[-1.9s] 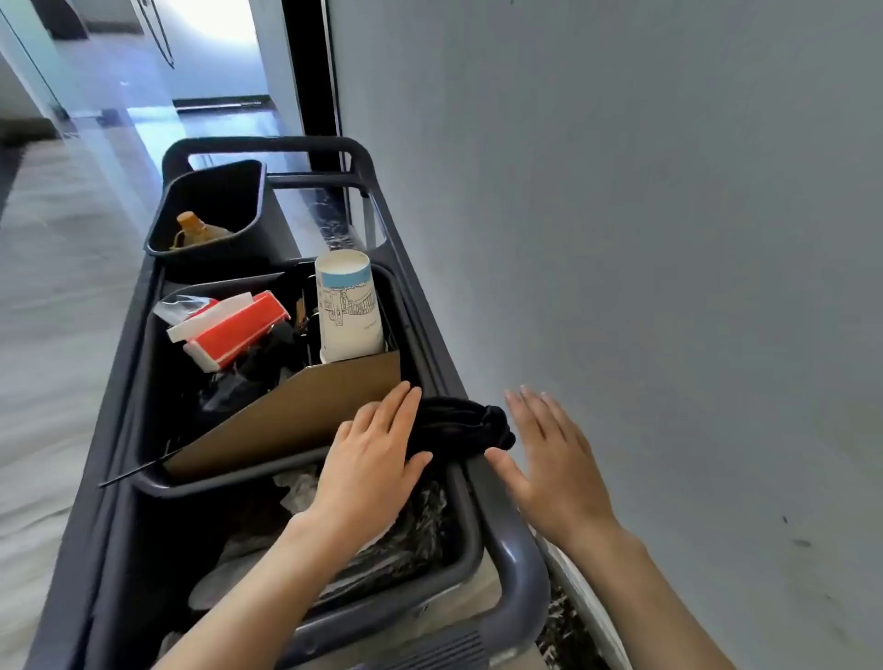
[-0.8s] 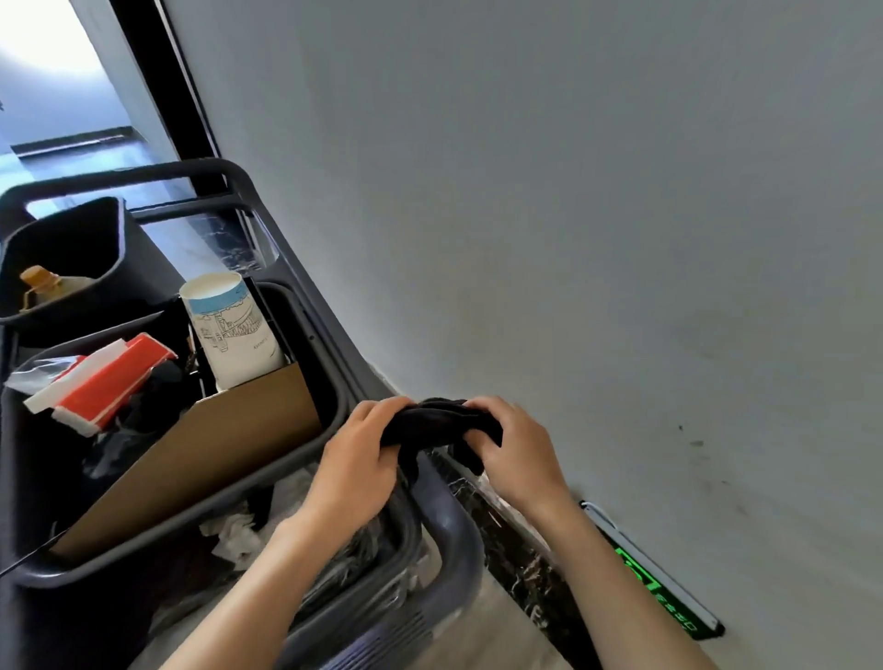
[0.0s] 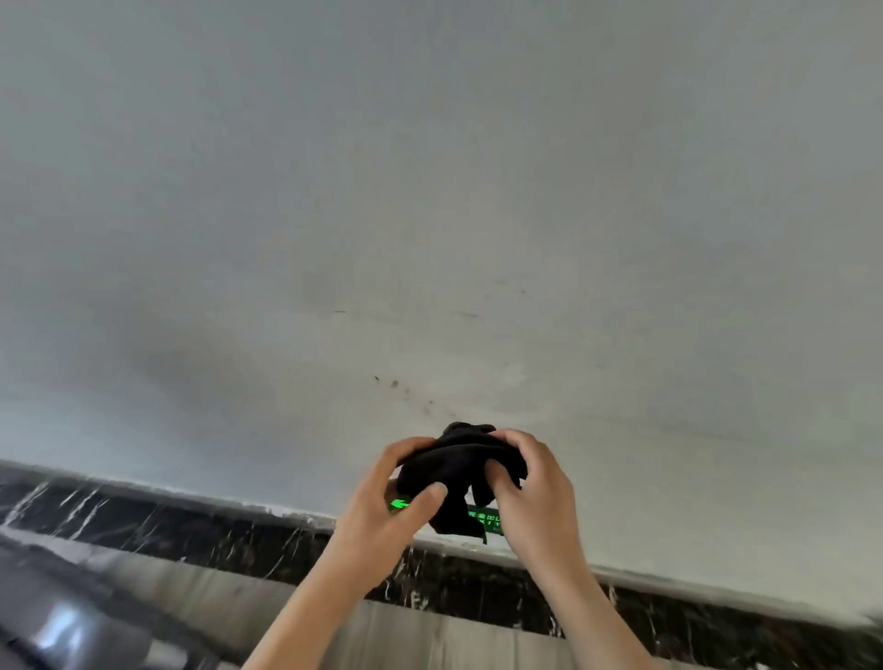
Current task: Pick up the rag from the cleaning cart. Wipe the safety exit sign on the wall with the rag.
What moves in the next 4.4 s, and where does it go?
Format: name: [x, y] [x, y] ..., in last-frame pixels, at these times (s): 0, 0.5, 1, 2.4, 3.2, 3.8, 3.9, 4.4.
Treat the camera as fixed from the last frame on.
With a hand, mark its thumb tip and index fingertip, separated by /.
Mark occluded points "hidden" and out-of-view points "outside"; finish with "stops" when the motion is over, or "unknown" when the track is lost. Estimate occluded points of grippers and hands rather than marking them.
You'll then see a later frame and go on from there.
black cleaning rag: [459, 468] [479, 507] [464, 521] [402, 483] [405, 488] [435, 492] [440, 494] [458, 498]
left hand: [446, 488]/[438, 447] [461, 505]/[462, 490] [445, 516]/[450, 506] [446, 420]/[447, 396] stops
right hand: [490, 461]/[485, 439] [493, 508]/[496, 484] [467, 521]/[476, 506] [394, 501]/[403, 485] [411, 507]/[407, 492] [434, 517]/[432, 495] [437, 521]/[439, 495] [454, 523]/[459, 497]

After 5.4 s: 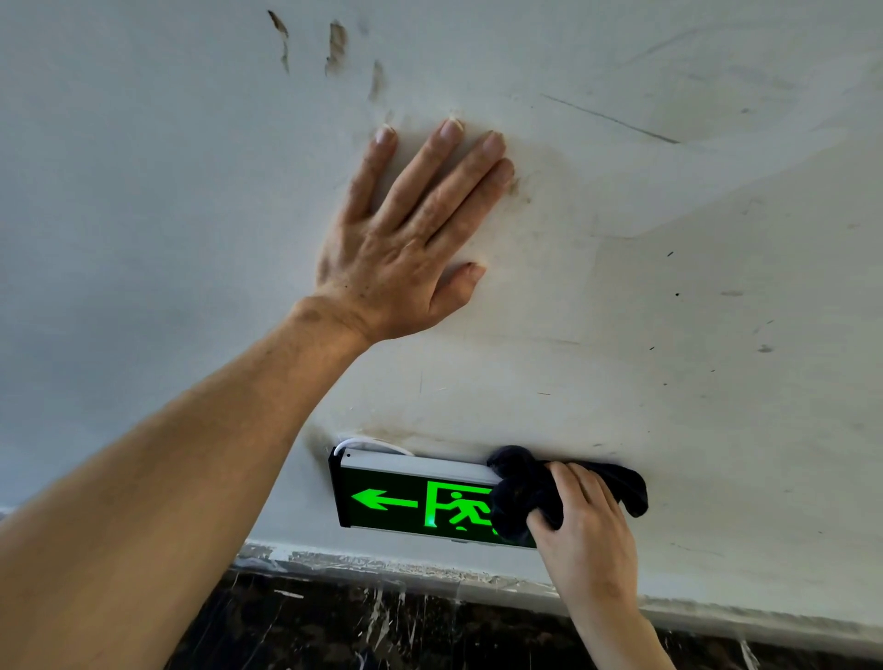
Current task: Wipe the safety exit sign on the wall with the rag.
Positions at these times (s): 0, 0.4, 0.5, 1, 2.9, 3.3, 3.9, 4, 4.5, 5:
black cleaning rag: [549, 488] [555, 528] [551, 570] [642, 517] hidden hidden hidden hidden [389, 573] [327, 575]
right hand: [541, 533]/[555, 483] [553, 583]/[552, 526] [550, 610]/[545, 552] [645, 534]/[664, 492] unknown

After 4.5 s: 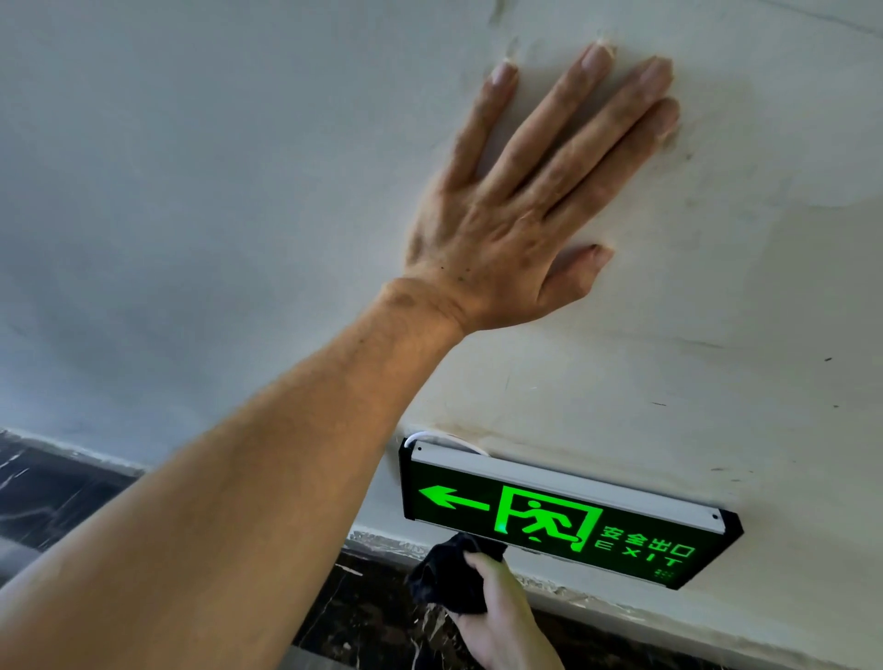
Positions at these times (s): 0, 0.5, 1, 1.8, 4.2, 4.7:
black cleaning rag: [453, 573] [390, 567] [465, 610] [712, 561] [468, 543] [594, 579]
right hand: [459, 563]/[461, 547] [388, 564]/[385, 549] [457, 623]/[457, 587] [690, 551]/[737, 553] [464, 541]/[479, 535] [587, 570]/[615, 566]

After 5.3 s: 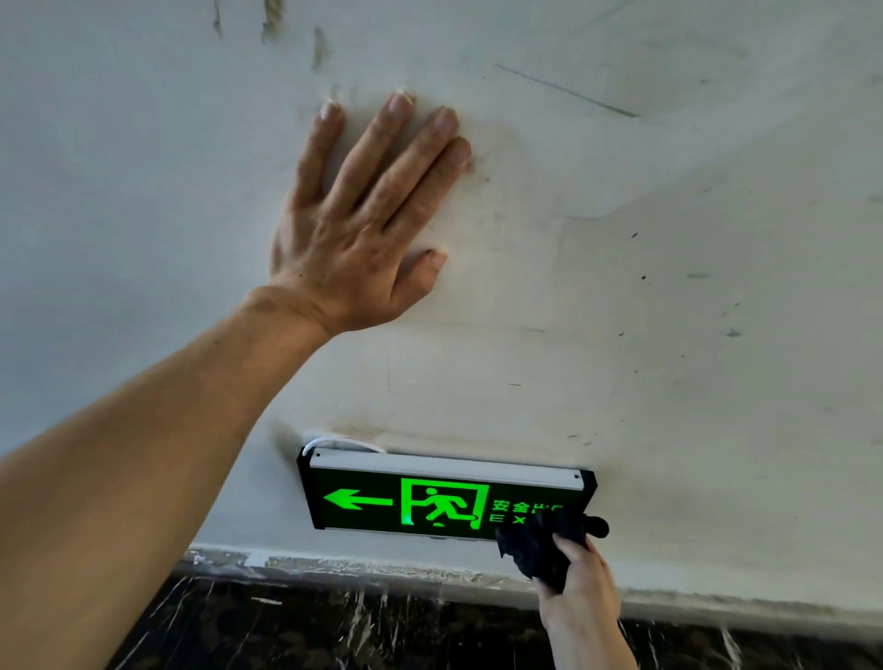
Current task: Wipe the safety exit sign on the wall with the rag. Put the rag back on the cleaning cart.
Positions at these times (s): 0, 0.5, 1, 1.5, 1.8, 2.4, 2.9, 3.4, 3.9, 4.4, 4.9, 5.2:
black cleaning rag: [546, 541] [554, 528] [556, 575] [468, 656] [380, 598] [254, 474] [286, 465] [304, 514] [328, 591] [369, 586] [469, 569] [638, 313]
left hand: [437, 232]/[442, 125] [435, 253]/[450, 128] [489, 433]/[452, 317] outside/[482, 605] [371, 601]/[370, 564] [268, 476]/[245, 462] [295, 488]/[288, 448] [306, 529]/[321, 509] [320, 611]/[322, 576] [358, 584]/[370, 546] [427, 525]/[432, 458] unknown
right hand: [552, 530]/[570, 518] [550, 527]/[569, 507] [575, 569]/[578, 545] [484, 646]/[486, 632] [468, 573]/[473, 508] [428, 308]/[428, 227] [421, 305]/[424, 227] [420, 306]/[425, 227] [423, 303]/[427, 225] [444, 387]/[463, 277] [520, 632]/[505, 475] unknown

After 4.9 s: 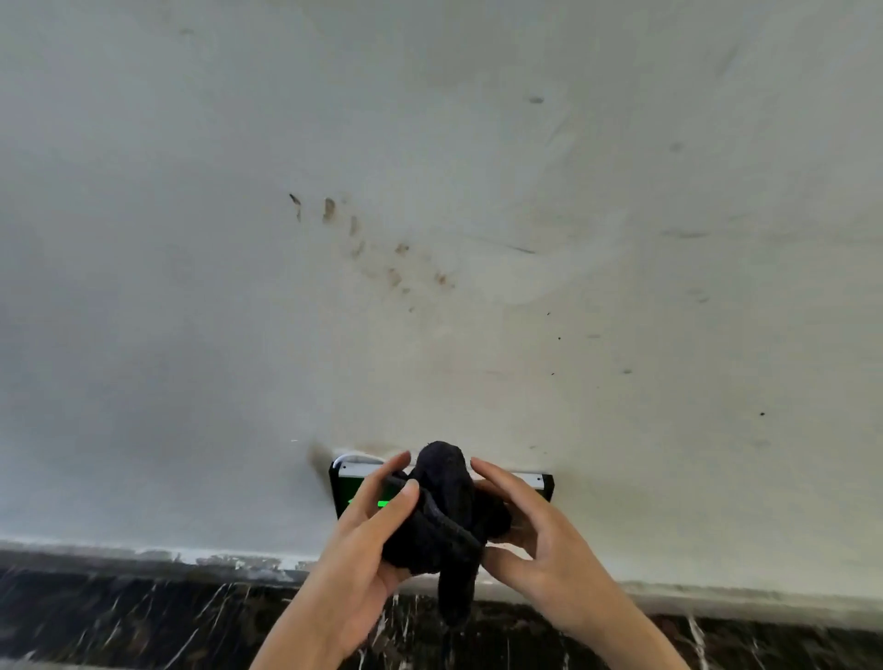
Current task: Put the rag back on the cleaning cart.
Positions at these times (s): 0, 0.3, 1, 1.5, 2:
black cleaning rag: [444, 519] [464, 396] hidden hidden hidden
left hand: [419, 492]/[423, 458] [463, 425]/[429, 354] unknown
right hand: [472, 551]/[462, 464] [485, 467]/[493, 331] unknown

